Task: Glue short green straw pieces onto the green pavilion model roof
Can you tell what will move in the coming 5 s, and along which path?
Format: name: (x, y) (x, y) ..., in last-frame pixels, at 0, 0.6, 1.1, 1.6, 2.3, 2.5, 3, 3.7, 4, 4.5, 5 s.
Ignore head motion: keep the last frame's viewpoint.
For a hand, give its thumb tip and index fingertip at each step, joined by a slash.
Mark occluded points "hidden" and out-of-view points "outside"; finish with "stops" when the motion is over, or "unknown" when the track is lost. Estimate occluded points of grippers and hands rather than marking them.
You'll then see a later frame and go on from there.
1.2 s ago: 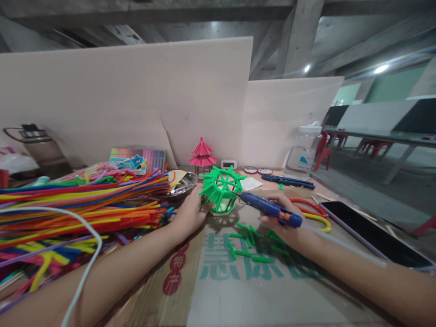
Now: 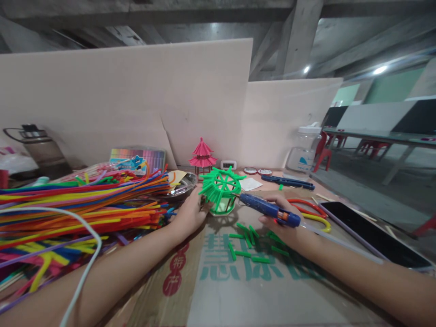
blue hot glue gun: (269, 209) (268, 209) (268, 209) (269, 209) (268, 210) (268, 210) (265, 209) (262, 162) (258, 172) stops
left hand: (212, 202)/(214, 189) (212, 202)/(215, 192) (212, 203)/(215, 191) (211, 203)/(214, 190) (212, 203)/(215, 190) (212, 202)/(215, 190) (211, 202)/(214, 191) (213, 205)/(213, 200) (214, 204)/(213, 201) (213, 203)/(210, 203) (214, 203)/(214, 197)
right hand: (257, 215)/(260, 206) (257, 215)/(260, 207) (257, 216)/(260, 213) (257, 215)/(260, 206) (256, 216)/(259, 210) (256, 216)/(260, 210) (255, 216)/(259, 206) (261, 168)/(262, 173) (259, 178)/(261, 180) (263, 199)/(263, 202) (257, 228)/(257, 231)

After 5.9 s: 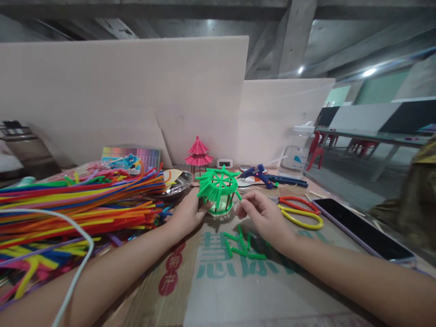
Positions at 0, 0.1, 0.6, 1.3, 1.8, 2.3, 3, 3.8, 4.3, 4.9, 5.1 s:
left hand: (211, 202)/(213, 190) (211, 203)/(212, 191) (210, 204)/(213, 191) (209, 205)/(213, 191) (208, 205)/(211, 191) (208, 206)/(212, 190) (209, 205)/(211, 193) (210, 204)/(206, 204) stops
right hand: (241, 200)/(241, 207) (242, 200)/(243, 210) (240, 202)/(241, 213) (238, 203)/(241, 215) (235, 200)/(238, 213) (233, 201)/(241, 216) (235, 199)/(240, 215) (227, 221)/(233, 230) (226, 223)/(232, 231) (227, 220)/(227, 226) (227, 222)/(227, 227)

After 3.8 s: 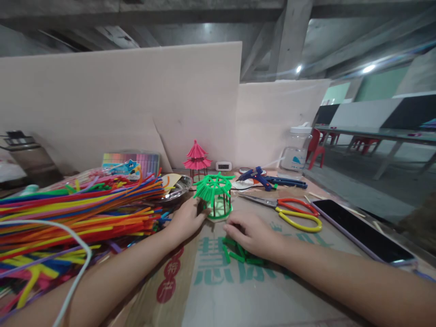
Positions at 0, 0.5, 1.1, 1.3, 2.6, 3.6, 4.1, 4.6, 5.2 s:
pile of short green straw pieces: (242, 253) (242, 253) (242, 253) (242, 253) (239, 252) (274, 213) stops
left hand: (208, 208)/(204, 209) (208, 209)/(204, 208) (209, 209)/(204, 210) (209, 208)/(204, 210) (211, 207)/(209, 204) stops
right hand: (225, 226)/(231, 235) (225, 228)/(230, 236) (225, 225)/(225, 230) (225, 226)/(225, 232) (232, 279)/(222, 247) (233, 254)/(220, 231) (239, 253)/(216, 257) (231, 227)/(238, 246) (255, 206)/(254, 207)

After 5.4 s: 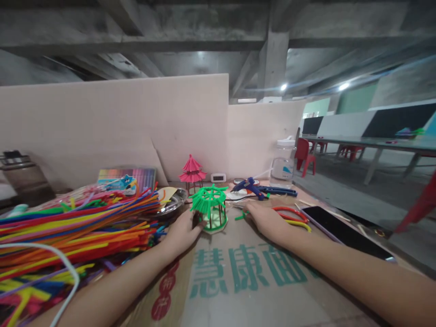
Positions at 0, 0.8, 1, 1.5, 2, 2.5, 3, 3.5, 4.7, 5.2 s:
blue hot glue gun: (245, 184) (245, 184) (245, 184) (245, 184) (246, 186) (254, 176) (251, 217) (247, 227) stops
left hand: (205, 221)/(203, 218) (206, 222)/(204, 218) (206, 222)/(204, 218) (204, 221)/(202, 218) (203, 221)/(201, 221) (204, 222)/(202, 219) (204, 221)/(205, 208) stops
right hand: (252, 216)/(244, 215) (243, 215)/(243, 219) (243, 217)/(242, 219) (264, 190)/(258, 184) (248, 195)/(250, 192) (249, 184)/(249, 187) (240, 225)/(243, 226) (234, 237)/(240, 225) stops

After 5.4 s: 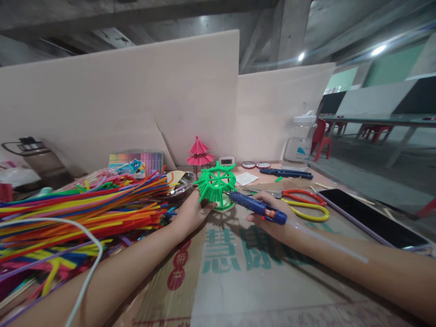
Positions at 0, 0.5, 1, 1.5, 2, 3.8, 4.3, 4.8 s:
blue hot glue gun: (258, 207) (258, 206) (257, 207) (259, 206) (259, 207) (263, 155) (255, 167) (254, 166)
right hand: (245, 216)/(248, 207) (245, 215)/(248, 207) (244, 216)/(249, 210) (246, 215)/(250, 203) (245, 216)/(249, 206) (257, 161)/(259, 165) (255, 175)/(260, 174) (266, 166)/(272, 172)

